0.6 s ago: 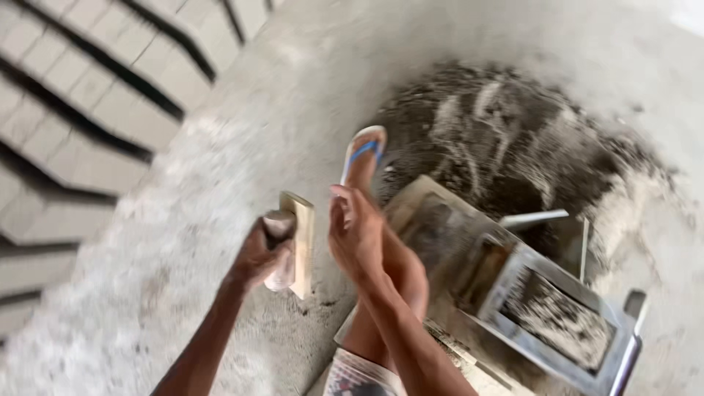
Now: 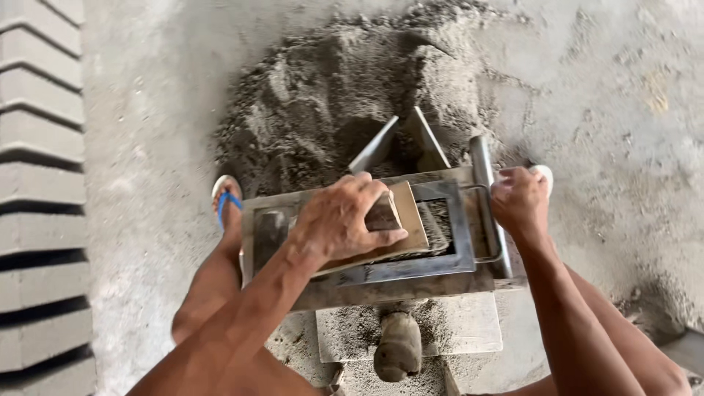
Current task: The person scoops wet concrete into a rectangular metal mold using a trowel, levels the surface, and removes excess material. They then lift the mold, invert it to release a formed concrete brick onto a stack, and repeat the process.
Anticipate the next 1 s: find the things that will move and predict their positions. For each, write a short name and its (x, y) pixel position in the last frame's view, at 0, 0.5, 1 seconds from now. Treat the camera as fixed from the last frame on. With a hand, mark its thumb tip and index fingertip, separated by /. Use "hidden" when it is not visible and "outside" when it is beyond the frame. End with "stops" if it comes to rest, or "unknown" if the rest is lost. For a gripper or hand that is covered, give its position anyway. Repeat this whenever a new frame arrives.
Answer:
wooden press plate with block handle: (374, 223) (416, 220) (416, 222)
metal pipe: (491, 206) (495, 206) (593, 179)
left hand: (405, 241)/(382, 208) (456, 247)/(430, 215) (433, 221)/(424, 211)
right hand: (493, 188)/(495, 183) (483, 205)/(498, 203) (586, 152)/(564, 173)

